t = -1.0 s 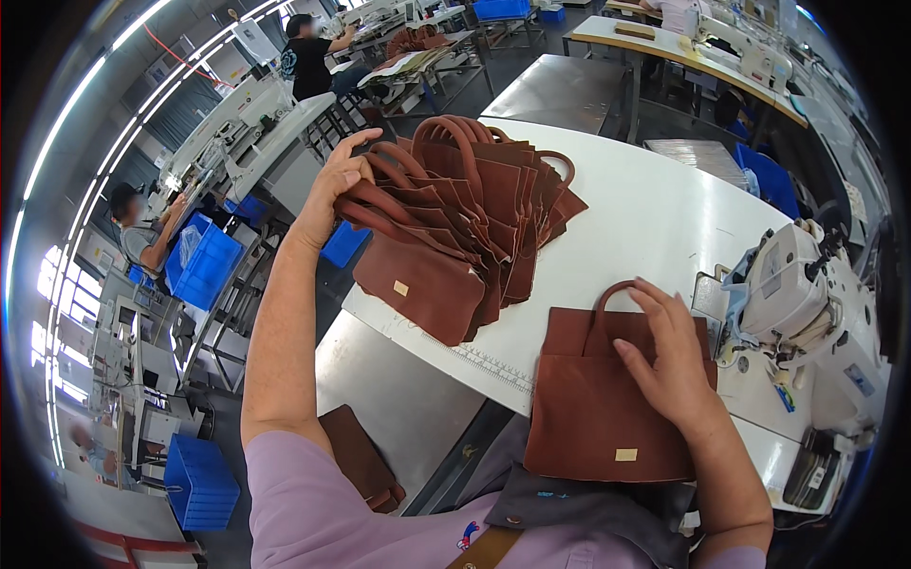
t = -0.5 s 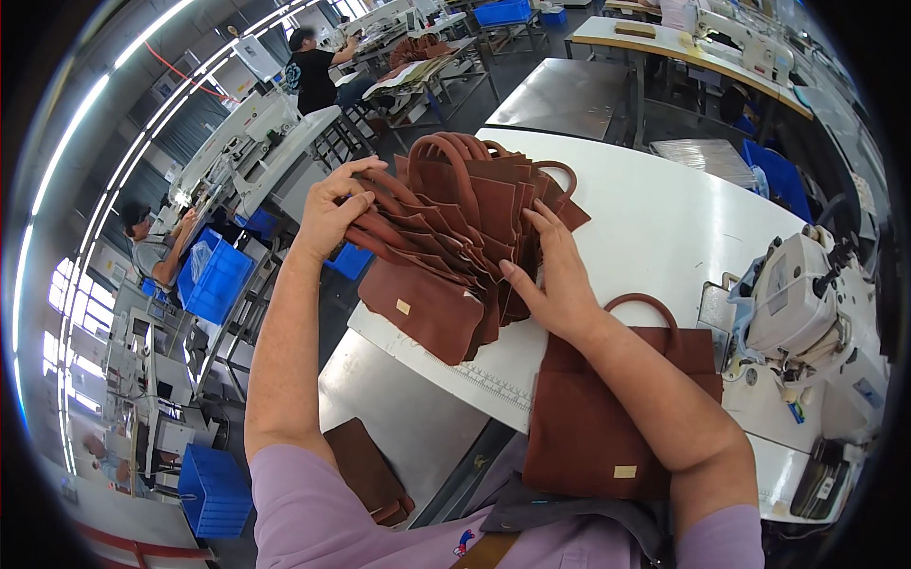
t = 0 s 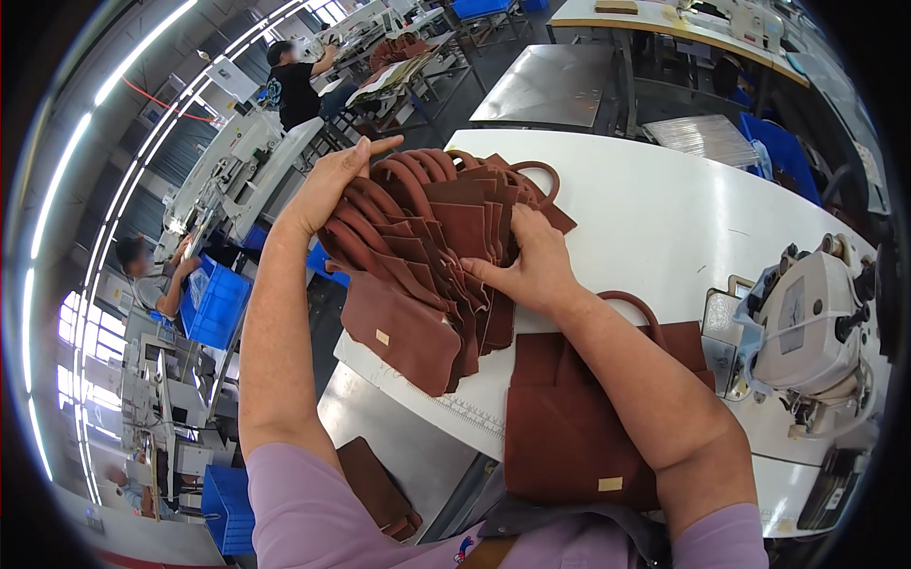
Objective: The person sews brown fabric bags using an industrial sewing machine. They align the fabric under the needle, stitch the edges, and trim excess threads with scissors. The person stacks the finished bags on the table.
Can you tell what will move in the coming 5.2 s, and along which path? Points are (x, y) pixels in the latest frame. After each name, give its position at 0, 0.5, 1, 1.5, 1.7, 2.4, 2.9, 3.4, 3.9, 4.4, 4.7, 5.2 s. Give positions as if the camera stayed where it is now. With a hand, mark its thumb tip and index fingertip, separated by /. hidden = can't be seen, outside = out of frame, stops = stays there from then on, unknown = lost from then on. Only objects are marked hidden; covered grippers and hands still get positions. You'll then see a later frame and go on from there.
stack of brown bag panels with handles: (427, 259) (407, 286) (411, 290) (413, 289) (414, 290) (415, 289) stops
left hand: (364, 138)/(388, 145) (363, 186)/(367, 200) (416, 211)/(414, 215) (406, 207)/(418, 209) (407, 204)/(400, 223) (443, 197)/(441, 187) (467, 200)/(438, 193) (489, 193)/(465, 191) (526, 228)/(489, 221) (536, 247)/(506, 231) (549, 258)/(512, 247) (543, 259)/(492, 251)
right hand: (469, 270)/(497, 221) (441, 358)/(461, 350) (448, 363)/(462, 355) (443, 367)/(462, 351) (443, 366)/(462, 351) (442, 365)/(462, 351) (442, 366)/(457, 348) (440, 365)/(455, 349) (444, 363)/(455, 352) (448, 369)/(448, 351) (444, 371)/(441, 347) (444, 369)/(441, 348)

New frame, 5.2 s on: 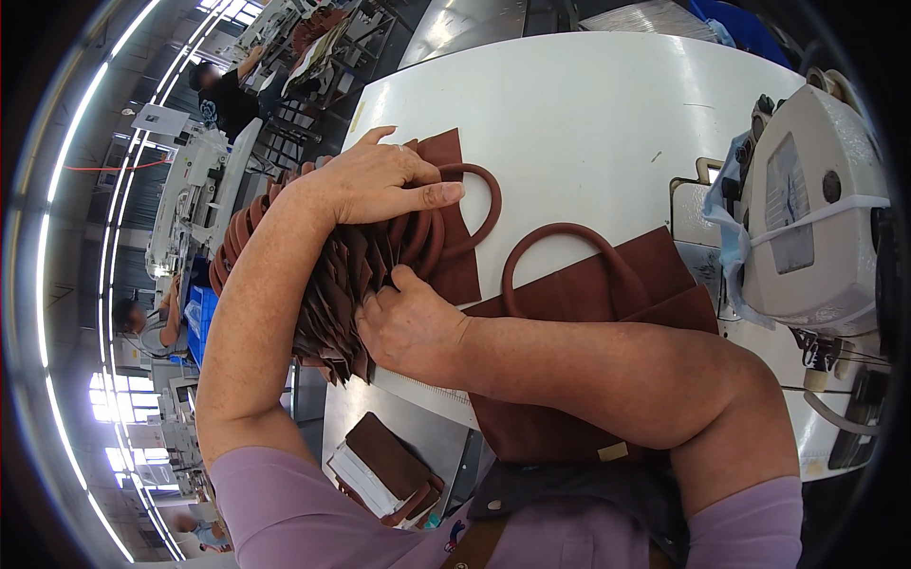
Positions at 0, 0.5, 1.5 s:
stack of brown bag panels with handles: (337, 260) (334, 257) (344, 220)
left hand: (457, 192)/(411, 198) (417, 148)/(397, 188) (409, 323)/(366, 270)
right hand: (390, 337)/(381, 315) (371, 336)/(350, 303) (447, 179)/(440, 155)

